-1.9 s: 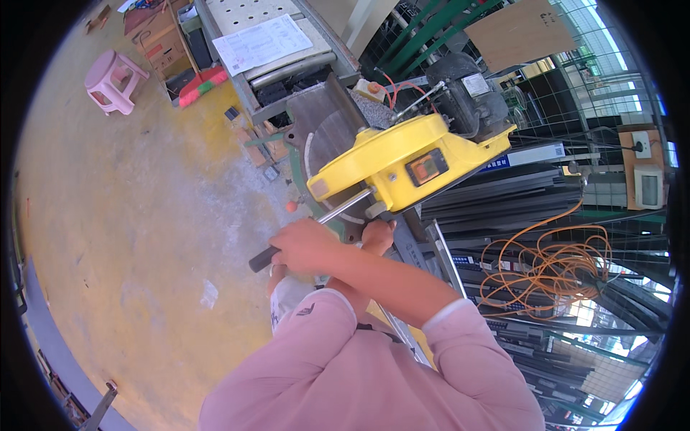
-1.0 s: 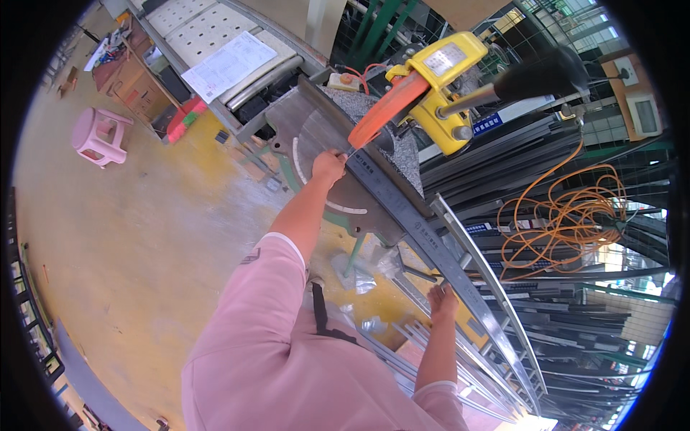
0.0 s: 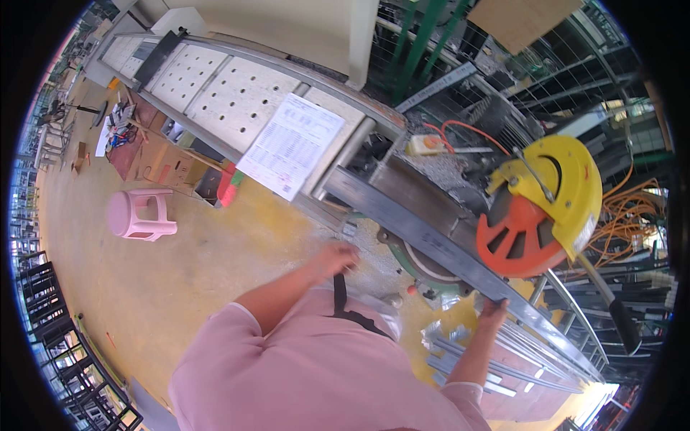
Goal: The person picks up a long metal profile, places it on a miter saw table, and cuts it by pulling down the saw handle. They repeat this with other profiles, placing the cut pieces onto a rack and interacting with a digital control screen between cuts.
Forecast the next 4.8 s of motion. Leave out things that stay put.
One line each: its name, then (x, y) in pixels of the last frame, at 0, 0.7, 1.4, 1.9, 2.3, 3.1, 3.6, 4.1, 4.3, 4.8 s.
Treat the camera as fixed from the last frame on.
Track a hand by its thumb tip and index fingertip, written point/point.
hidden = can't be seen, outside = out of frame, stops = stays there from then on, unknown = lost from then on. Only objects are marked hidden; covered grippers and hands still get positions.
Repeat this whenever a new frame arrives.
yellow miter saw head with orange guard and black handle: (544, 205) (544, 205) (544, 205) (544, 205) (544, 205) (544, 205) (561, 216) (492, 218) (486, 213) (532, 234)
long dark gray metal profile: (480, 278) (329, 181) (366, 165) (433, 210) (422, 209) (413, 205) (449, 217) (498, 262) (503, 270) (533, 297)
left hand: (352, 250)/(355, 249) (224, 126)/(230, 127) (318, 136)/(322, 138) (316, 146)/(313, 156) (354, 154)/(348, 167) (353, 153)/(346, 164) (347, 147)/(350, 150) (350, 143)/(355, 150) stops
right hand: (508, 298)/(503, 287) (423, 234)/(410, 221) (386, 235)/(377, 230) (505, 300)/(499, 294) (526, 280)/(520, 272) (519, 275)/(507, 275) (590, 355)/(581, 313) (429, 341)/(425, 341) (417, 333)/(414, 335) (483, 379)/(487, 369)

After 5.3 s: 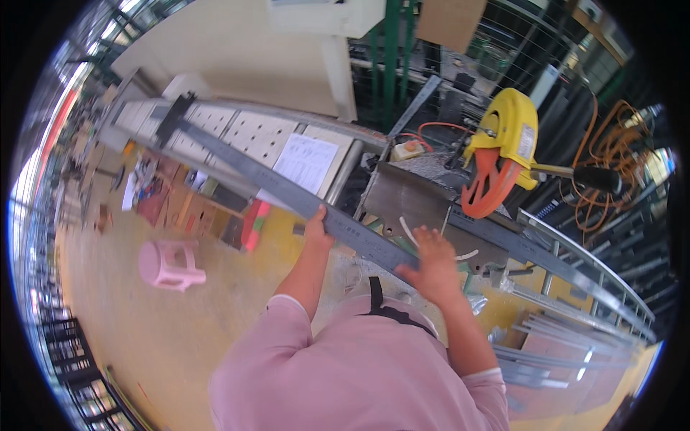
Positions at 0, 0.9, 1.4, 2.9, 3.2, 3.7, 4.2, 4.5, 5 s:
long dark gray metal profile: (550, 262) (550, 262) (550, 262) (550, 262) (537, 254) (477, 231) (353, 159) (343, 158) (319, 153)
cut length of dark gray metal profile: (296, 197) (275, 288) (240, 265) (221, 247) stops
left hand: (322, 204)/(326, 204) (244, 295)/(256, 288) (234, 283)/(238, 275) (313, 280)/(313, 279) (353, 279)/(351, 280) (415, 253)/(415, 256) (266, 170)/(272, 170) (312, 180)/(317, 181) (306, 167)/(311, 169)
right hand: (415, 264)/(431, 229) (349, 260)/(324, 246) (236, 225)/(226, 221) (526, 276)/(522, 276) (533, 259)/(527, 253) (462, 250)/(455, 244) (444, 225)/(437, 221) (373, 205)/(368, 205) (386, 194)/(382, 193)

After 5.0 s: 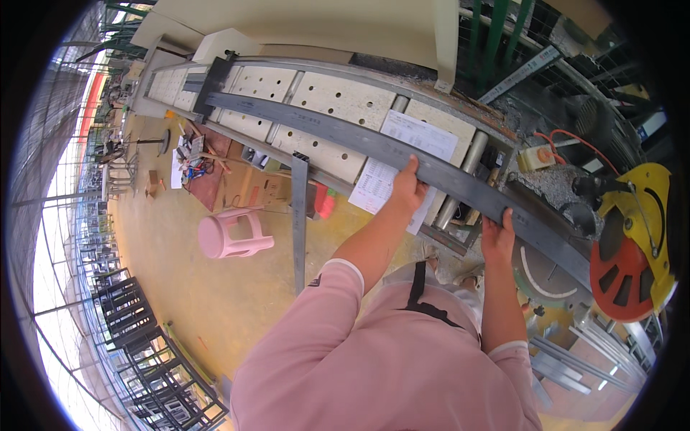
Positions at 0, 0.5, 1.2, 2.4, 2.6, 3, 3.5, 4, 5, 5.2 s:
yellow miter saw head with orange guard and black handle: (634, 239) (634, 239) (634, 239) (650, 259) (614, 253) (601, 232) (591, 221) (641, 266) (645, 241) (645, 241)
long dark gray metal profile: (469, 192) (493, 192) (584, 256) (570, 243) (599, 273) (608, 282) (610, 267) stops
cut length of dark gray metal profile: hidden hidden hidden hidden hidden hidden (492, 180) (467, 166) (359, 232) (299, 292)
left hand: (413, 156)/(418, 156) (407, 138)/(412, 139) (471, 186)/(465, 193) (464, 163)/(461, 165) (467, 162)/(464, 165) (474, 176)/(469, 171) (482, 169)/(480, 171) (476, 165)/(478, 170) (463, 274)/(454, 259) (368, 309)/(368, 295)
right hand: (511, 210)/(505, 204) (513, 273)/(506, 266) (610, 300)/(603, 293) unknown

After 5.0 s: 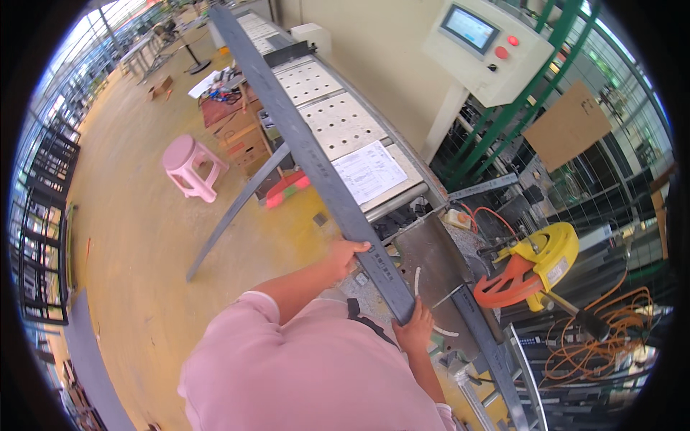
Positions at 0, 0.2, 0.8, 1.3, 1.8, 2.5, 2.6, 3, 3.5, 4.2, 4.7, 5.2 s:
cut length of dark gray metal profile: (235, 207) (235, 207) (235, 207) (235, 207) (235, 207) (252, 196) (265, 199) (297, 158) (298, 162) (286, 167) (267, 179) (267, 178)
cut length of dark gray metal profile: (318, 172) (251, 184) (236, 220) (229, 206) (231, 204) (245, 187) (258, 191) (288, 155) (288, 157) (282, 162) (265, 172) (265, 171)
left hand: (367, 243)/(364, 234) (290, 221)/(294, 217) (224, 233)/(232, 234) (234, 222)/(238, 221) (235, 216)/(237, 217) (228, 221)/(228, 220) (239, 202)/(237, 196) (284, 174)/(281, 147) (285, 169)/(282, 148) (286, 172)/(284, 145) (297, 159)/(308, 134) (299, 157)/(308, 133)
right hand: (397, 321)/(420, 298) (378, 308)/(390, 280) (311, 174)/(290, 158) (288, 157)/(271, 146) (299, 160)/(281, 147) (281, 164)/(275, 153) (282, 181)/(279, 172) (338, 303)/(348, 302) (307, 284)/(317, 285) (318, 265)/(325, 266) (321, 289)/(324, 287) (333, 297)/(335, 298)

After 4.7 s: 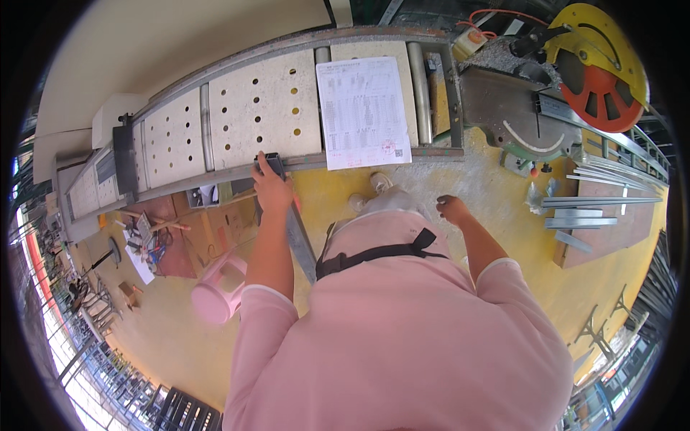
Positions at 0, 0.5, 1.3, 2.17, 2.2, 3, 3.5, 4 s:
cut length of dark gray metal profile: (295, 223) (293, 222) (282, 161) (285, 161) (284, 161) (286, 159) (279, 156) (281, 205)
cut length of dark gray metal profile: (295, 231) (292, 230) (283, 167) (286, 167) (285, 167) (287, 165) (281, 163) (283, 215)
left hand: (289, 178)/(259, 152) (287, 175)/(257, 152) (292, 179)/(265, 155) (290, 179)/(269, 157) (290, 178)/(269, 157) (293, 177)/(269, 154) (291, 176)/(265, 152) (295, 194)/(264, 191)
right hand: (440, 211)/(438, 206) (456, 206)/(457, 203) unknown

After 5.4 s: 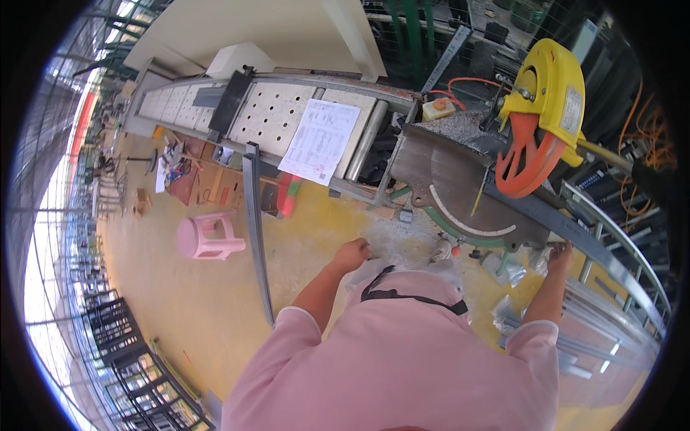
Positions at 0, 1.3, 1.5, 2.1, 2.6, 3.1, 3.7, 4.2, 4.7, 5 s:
long dark gray metal profile: (588, 246) (486, 190) (464, 168) (523, 200) (517, 201) (558, 280) (613, 302) (610, 322) stops
left hand: (367, 248)/(365, 247) (371, 144)/(374, 147) (329, 120)/(332, 123) (311, 119)/(305, 112) (313, 120)/(319, 122) (443, 215)/(447, 224) (567, 263)/(564, 267) (512, 339)/(516, 332) (510, 339)/(517, 328) (526, 337)/(522, 332)
right hand: (569, 242)/(565, 240) (435, 219)/(430, 216) (461, 259)/(458, 255) (434, 312)/(437, 311) (429, 309)/(431, 307) (470, 319)/(472, 315) (490, 345)/(489, 343) (497, 343)/(494, 341) (499, 343)/(497, 340) (486, 357)/(485, 361)

